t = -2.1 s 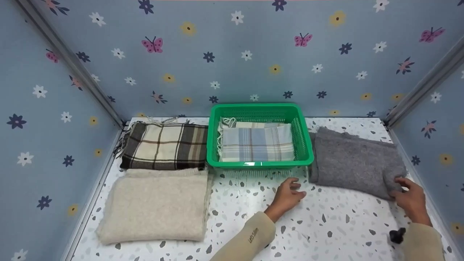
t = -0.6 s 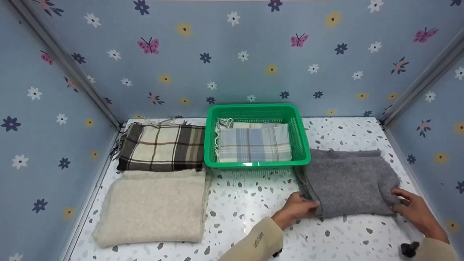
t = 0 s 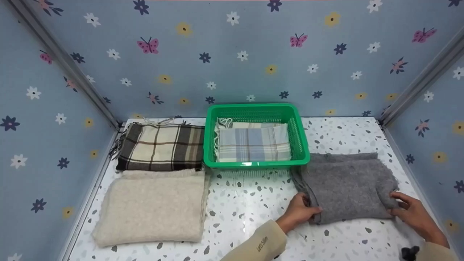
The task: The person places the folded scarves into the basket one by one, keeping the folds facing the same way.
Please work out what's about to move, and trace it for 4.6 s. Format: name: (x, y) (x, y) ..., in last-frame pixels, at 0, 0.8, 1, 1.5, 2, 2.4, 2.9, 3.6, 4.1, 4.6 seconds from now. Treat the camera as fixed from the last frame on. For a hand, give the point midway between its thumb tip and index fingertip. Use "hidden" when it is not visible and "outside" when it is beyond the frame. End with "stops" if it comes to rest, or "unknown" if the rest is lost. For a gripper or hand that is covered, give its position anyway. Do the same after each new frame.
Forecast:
gray folded scarf: (345, 188) (345, 189) (343, 192) (339, 194) (333, 195) (329, 197) (323, 199) (311, 203) (302, 204) (294, 205)
left hand: (311, 201) (307, 202) (305, 203) (298, 204) (292, 204) (284, 206) (278, 208) (265, 213) (255, 216) (245, 214)
right hand: (382, 198) (385, 187) (382, 189) (375, 194) (369, 198) (364, 202) (357, 202) (344, 206) (335, 209) (327, 210)

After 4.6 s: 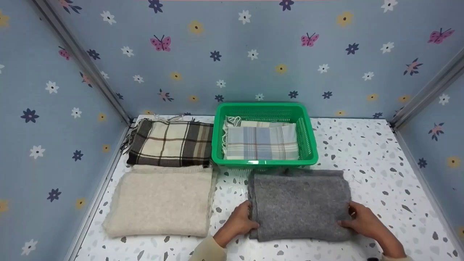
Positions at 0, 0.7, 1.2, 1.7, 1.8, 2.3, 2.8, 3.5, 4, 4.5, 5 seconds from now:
gray folded scarf: (301, 204) (299, 205) (298, 205) (298, 204) (296, 204) (286, 205) (279, 205) (273, 205) stops
left hand: (251, 211) (245, 182) (246, 170) (247, 172) (246, 172) (236, 173) (228, 173) (222, 175) stops
right hand: (334, 211) (335, 188) (333, 178) (330, 180) (329, 180) (318, 180) (311, 181) (306, 181) (302, 181) (304, 175) (304, 174)

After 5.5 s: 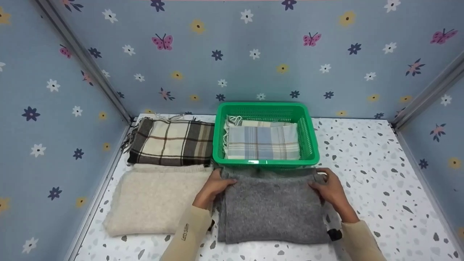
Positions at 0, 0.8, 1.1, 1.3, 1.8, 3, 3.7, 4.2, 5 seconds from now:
gray folded scarf: (271, 205) (273, 203) (273, 201) (273, 199) (273, 188) (275, 158) (272, 145) (270, 138) (272, 127)
left hand: (225, 170) (226, 167) (224, 165) (223, 164) (218, 158) (217, 130) (211, 118) (209, 109) (213, 99)
right hand: (307, 172) (313, 169) (314, 169) (315, 169) (321, 163) (326, 136) (323, 122) (323, 114) (327, 107)

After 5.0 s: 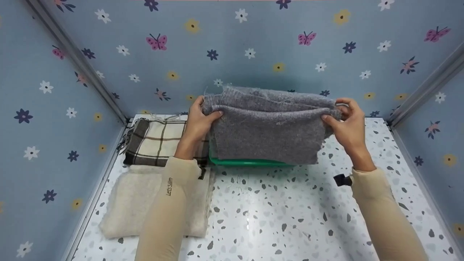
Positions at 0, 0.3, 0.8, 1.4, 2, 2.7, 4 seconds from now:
gray folded scarf: (268, 126) (267, 126) (265, 129) (264, 129) (264, 130) (264, 131) (260, 131)
left hand: (208, 100) (211, 100) (215, 110) (211, 114) (212, 118) (224, 127) (226, 132)
right hand: (322, 106) (320, 105) (311, 109) (308, 109) (304, 109) (295, 117) (284, 127)

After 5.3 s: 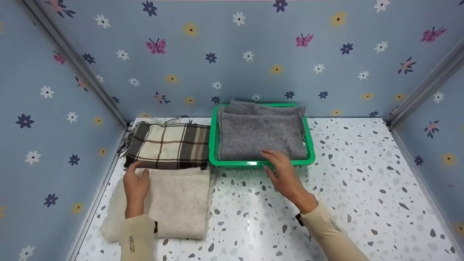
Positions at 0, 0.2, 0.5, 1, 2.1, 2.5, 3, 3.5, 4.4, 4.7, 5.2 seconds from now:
cream folded scarf: (161, 204) (161, 204) (161, 204) (162, 204) (170, 206) (176, 209) (180, 211) (184, 212) (191, 212) (195, 213) (200, 212)
left hand: (140, 162) (132, 169) (126, 173) (119, 177) (127, 184) (133, 187) (138, 188) (142, 188) (148, 190) (152, 190) (157, 189)
right hand: (256, 157) (254, 162) (247, 169) (239, 178) (224, 181) (224, 179) (221, 177) (222, 181) (227, 181) (231, 180) (236, 181)

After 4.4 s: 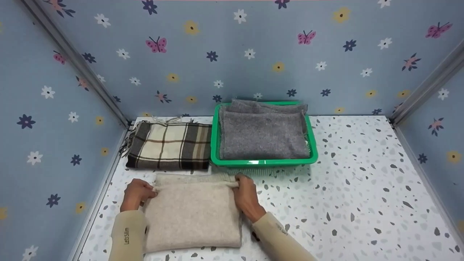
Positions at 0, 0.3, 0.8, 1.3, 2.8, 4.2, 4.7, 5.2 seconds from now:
cream folded scarf: (194, 212) (198, 212) (203, 211) (208, 211) (233, 212) (249, 210) (255, 210) (259, 209)
left hand: (150, 189) (154, 189) (159, 189) (163, 188) (187, 188) (202, 186) (206, 185) (211, 184)
right hand: (230, 180) (233, 180) (238, 180) (243, 180) (268, 182) (282, 181) (288, 181) (293, 181)

